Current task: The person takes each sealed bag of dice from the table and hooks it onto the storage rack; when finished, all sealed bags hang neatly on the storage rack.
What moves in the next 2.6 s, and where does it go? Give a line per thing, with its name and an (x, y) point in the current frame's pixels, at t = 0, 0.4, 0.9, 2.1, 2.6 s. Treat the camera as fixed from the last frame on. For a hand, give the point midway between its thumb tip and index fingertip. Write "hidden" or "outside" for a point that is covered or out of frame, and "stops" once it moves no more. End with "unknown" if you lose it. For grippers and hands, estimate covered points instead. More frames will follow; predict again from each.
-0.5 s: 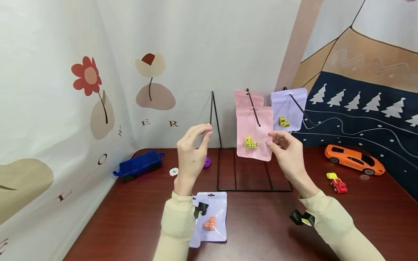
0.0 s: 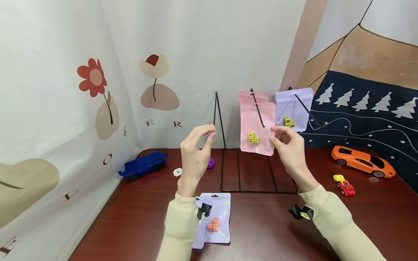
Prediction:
pink bag of yellow dice: (257, 129) (257, 125) (255, 121) (256, 115) (254, 114)
right hand: (265, 133) (263, 128) (262, 125) (262, 121) (273, 123)

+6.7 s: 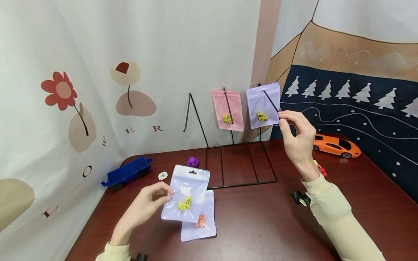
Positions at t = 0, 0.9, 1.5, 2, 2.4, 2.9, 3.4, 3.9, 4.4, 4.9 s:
lavender bag of yellow dice: (185, 194) (182, 156) (185, 151) (186, 146) (186, 139) (188, 133) (189, 127) (190, 121) (189, 118) (192, 114)
left hand: (166, 197) (163, 166) (166, 160) (168, 155) (171, 148) (174, 141) (174, 134) (176, 126) (173, 124) (164, 131)

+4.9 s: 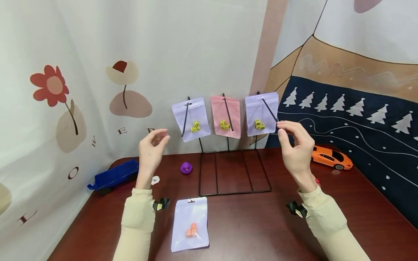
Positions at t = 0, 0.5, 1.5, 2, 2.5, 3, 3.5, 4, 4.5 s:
lavender bag of orange dice: (191, 224) (191, 224) (193, 223) (199, 223) (203, 222) (201, 199) (184, 165) (184, 159) (187, 154)
left hand: (162, 134) (173, 165) (173, 225) (178, 223) (185, 225) (182, 202) (165, 179) (165, 171) (166, 164)

